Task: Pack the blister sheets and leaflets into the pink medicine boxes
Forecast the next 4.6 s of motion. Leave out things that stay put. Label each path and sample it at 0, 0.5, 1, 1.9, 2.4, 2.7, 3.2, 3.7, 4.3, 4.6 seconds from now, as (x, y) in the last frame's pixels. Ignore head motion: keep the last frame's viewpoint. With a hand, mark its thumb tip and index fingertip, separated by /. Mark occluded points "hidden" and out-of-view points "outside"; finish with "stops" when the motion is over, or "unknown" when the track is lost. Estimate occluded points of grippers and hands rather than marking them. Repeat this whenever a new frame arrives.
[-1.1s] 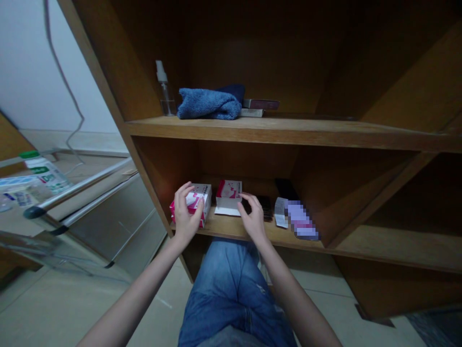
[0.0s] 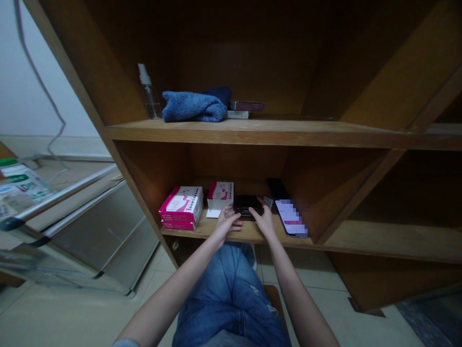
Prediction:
blister tray of dark vials: (247, 206) (240, 204) (239, 205) (239, 213) (239, 207) stops
left hand: (241, 213)/(234, 207) (239, 209)/(234, 206) (241, 214)/(230, 200) (237, 222)/(235, 206) (236, 217)/(232, 203) (236, 211)/(235, 205) (236, 209)/(236, 206) (235, 213)/(232, 202) (237, 220)/(232, 203) (236, 213)/(234, 203)
right hand: (251, 207)/(257, 197) (246, 207)/(253, 194) (243, 213)/(250, 195) (239, 221)/(250, 197) (238, 217)/(243, 204) (245, 210)/(244, 204) (245, 210)/(245, 204) (244, 215)/(246, 201) (240, 220)/(245, 204) (242, 214)/(243, 205)

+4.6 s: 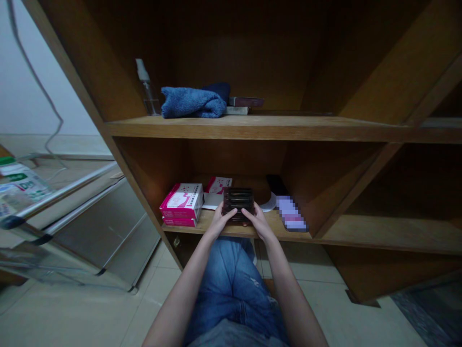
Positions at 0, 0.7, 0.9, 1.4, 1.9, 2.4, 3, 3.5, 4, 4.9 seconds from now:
blister tray of dark vials: (238, 204) (240, 206) (240, 207) (243, 210) (239, 210) (241, 210) (234, 209) (225, 203) (227, 202) (223, 216)
white folded paper leaflet: (269, 203) (262, 206) (267, 204) (257, 191) (242, 197) (241, 199) (231, 199) (216, 195) (220, 193) (220, 205)
left hand: (236, 209)/(233, 200) (236, 208)/(235, 202) (236, 209)/(235, 202) (238, 213)/(238, 203) (236, 211)/(235, 200) (236, 212)/(234, 201) (231, 205)/(229, 198) (218, 200)/(222, 200) (220, 199)/(226, 203) (218, 210)/(221, 214)
right hand: (242, 210)/(243, 201) (267, 199)/(274, 192) (278, 200)/(282, 198) (264, 189)/(262, 189) (250, 192)/(246, 194) (245, 199)/(248, 188) (236, 201)/(238, 185) (235, 194)/(231, 185) unknown

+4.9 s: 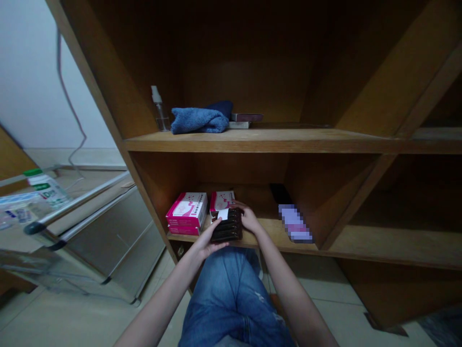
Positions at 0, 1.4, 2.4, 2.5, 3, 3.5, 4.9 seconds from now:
blister tray of dark vials: (227, 225) (224, 217) (222, 220) (222, 221) (222, 218) (223, 212) hidden
left hand: (221, 219)/(225, 223) (216, 215)/(215, 214) (222, 242)/(208, 226) (222, 245)/(213, 231) (230, 243)/(230, 230) (235, 227)/(228, 216) (233, 229)/(224, 214)

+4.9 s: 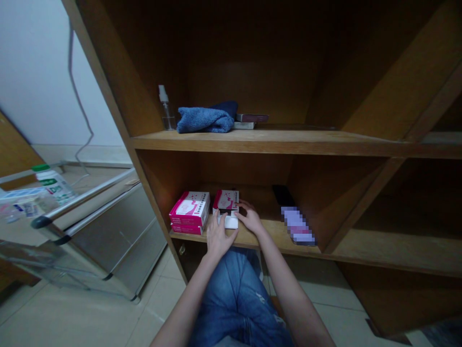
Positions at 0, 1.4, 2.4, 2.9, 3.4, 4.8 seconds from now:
pink and white medicine box: (190, 207) (190, 207) (190, 207) (190, 207) (188, 216) (205, 196)
pink and white medicine box with end flap: (227, 201) (228, 202) (231, 205) (202, 194) (189, 199) (200, 216)
pink and white medicine box: (188, 228) (188, 228) (188, 228) (188, 228) (188, 228) (208, 188)
left hand: (235, 229)/(227, 214) (229, 208)/(215, 201) (232, 209)/(221, 203) (201, 197)/(188, 188) (163, 201)/(179, 200) (192, 228)/(196, 215)
right hand: (235, 213)/(234, 205) (237, 210)/(235, 206) (239, 215)/(237, 210) (212, 219)/(209, 205) (212, 203)/(220, 196) (208, 233)/(219, 195)

